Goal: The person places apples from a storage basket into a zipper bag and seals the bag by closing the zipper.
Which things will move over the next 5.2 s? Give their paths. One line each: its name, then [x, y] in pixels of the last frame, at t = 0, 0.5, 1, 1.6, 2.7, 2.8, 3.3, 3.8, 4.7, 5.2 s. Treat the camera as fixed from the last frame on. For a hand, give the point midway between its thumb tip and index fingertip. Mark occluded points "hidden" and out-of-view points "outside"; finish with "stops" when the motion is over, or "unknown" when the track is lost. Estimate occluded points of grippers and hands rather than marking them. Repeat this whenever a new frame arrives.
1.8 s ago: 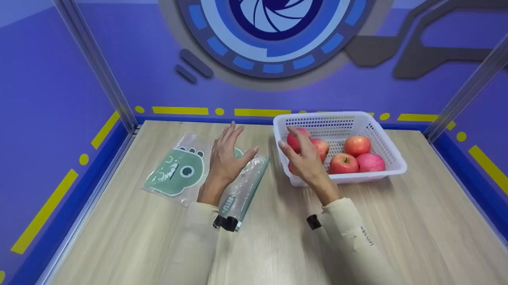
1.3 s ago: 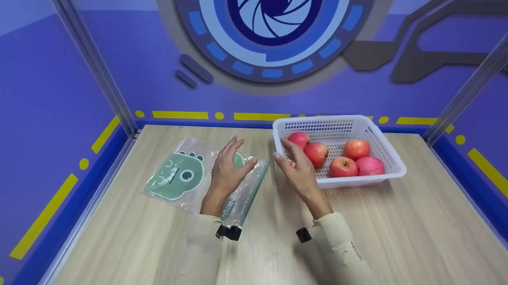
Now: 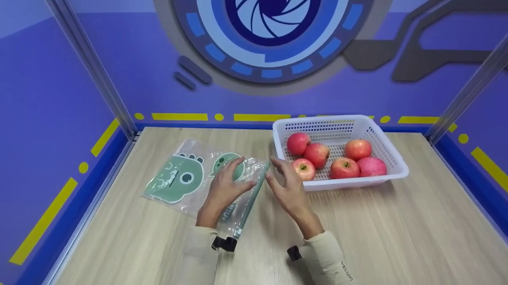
clear zipper bag with green dinosaur print: [206, 184] [206, 184] [207, 183] [208, 181] [216, 170] [218, 168] [227, 163] [236, 167] [229, 158] [228, 159]
left hand: [253, 172] [256, 184] [255, 194] [250, 194] [242, 174] [239, 171] [223, 159] [213, 150] [225, 149] [232, 150]
right hand: [271, 169] [259, 178] [262, 188] [260, 192] [264, 181] [266, 179] [279, 171] [288, 162] [293, 150] [314, 144]

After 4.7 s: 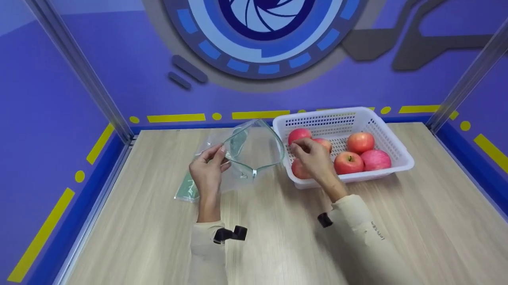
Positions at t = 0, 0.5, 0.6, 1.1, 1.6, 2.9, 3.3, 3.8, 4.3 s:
red apple with yellow patch: [322, 146] [322, 146] [322, 146] [322, 146] [318, 149] [318, 145] [315, 138] [307, 134] [292, 140]
left hand: [226, 149] [233, 150] stops
right hand: [295, 147] [317, 139] [319, 140] [320, 145] [320, 148] [321, 143] [320, 136] [313, 135] [299, 140]

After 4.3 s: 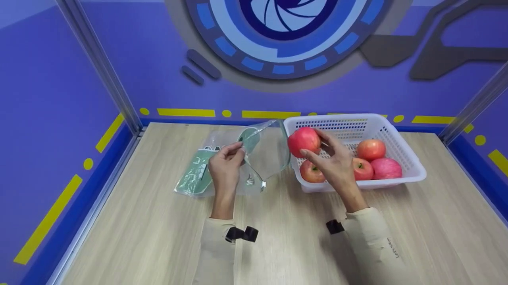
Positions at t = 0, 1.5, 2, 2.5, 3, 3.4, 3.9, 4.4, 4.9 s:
clear zipper bag with green dinosaur print: [239, 158] [237, 159] [237, 159] [241, 160] [242, 158] [238, 154] [242, 149] [249, 154] [249, 155]
red apple with yellow patch: [305, 142] [270, 154] [264, 157] [238, 167] [230, 162] [223, 159] [228, 162] [235, 161] [236, 162]
left hand: [246, 149] [246, 148] [246, 147] [238, 144] [236, 142] [216, 137] [220, 137] [235, 141] [237, 141]
right hand: [311, 143] [275, 155] [268, 158] [283, 161] [294, 154] [288, 128] [287, 121] [306, 128] [316, 131]

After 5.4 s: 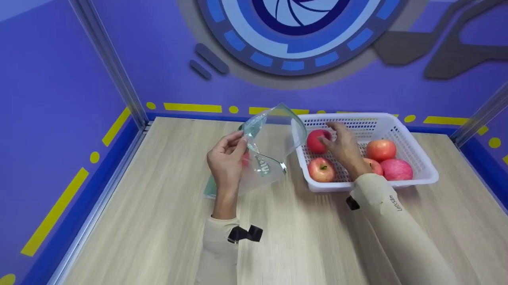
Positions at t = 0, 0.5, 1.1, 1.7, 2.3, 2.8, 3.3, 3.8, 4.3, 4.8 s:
deep red apple: [318, 142] [320, 143] [319, 145] [319, 145] [320, 136] [321, 127] [322, 119] [308, 127] [296, 139] [291, 143]
left hand: [247, 138] [248, 139] [249, 140] [252, 140] [250, 140] [250, 140] [251, 139] [251, 139] [253, 140] [257, 142]
right hand: [325, 134] [323, 142] [322, 144] [323, 145] [324, 137] [327, 128] [332, 122] [317, 130] [305, 143] [298, 148]

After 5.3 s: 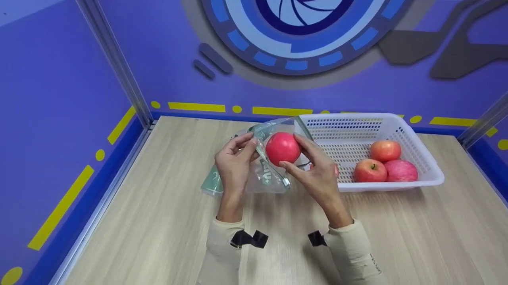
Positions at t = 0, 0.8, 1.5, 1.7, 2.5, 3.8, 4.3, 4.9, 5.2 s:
clear zipper bag with green dinosaur print: [259, 158] [257, 162] [254, 159] [254, 155] [264, 153] [272, 157] stops
deep red apple: [283, 150] [262, 182] [256, 175] [252, 174] [246, 183] hidden hidden hidden hidden
red-yellow apple with stem: [334, 170] [334, 170] [334, 170] [334, 170] [334, 170] [326, 168] [326, 169] [327, 159] [334, 150]
left hand: [256, 140] [241, 137] [229, 134] [225, 134] [244, 136] [268, 142] stops
right hand: [290, 152] [300, 153] [302, 152] [299, 143] [310, 127] [321, 168] [322, 169] [326, 156] [333, 148]

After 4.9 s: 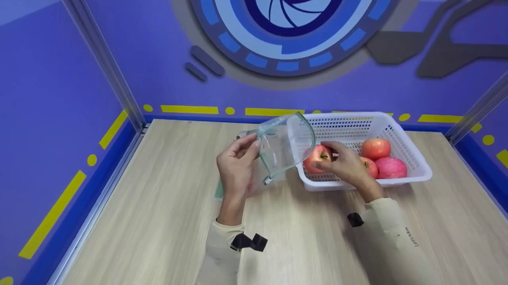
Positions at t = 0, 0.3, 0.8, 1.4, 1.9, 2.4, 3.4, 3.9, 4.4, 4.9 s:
red-yellow apple with stem: [317, 159] [323, 150] [328, 137] [321, 136] [311, 140] [298, 146] [257, 171] [260, 171] stops
right hand: [319, 156] [325, 147] [336, 135] [330, 136] [319, 141] [303, 146] [302, 155] [312, 153] [314, 148] [315, 145]

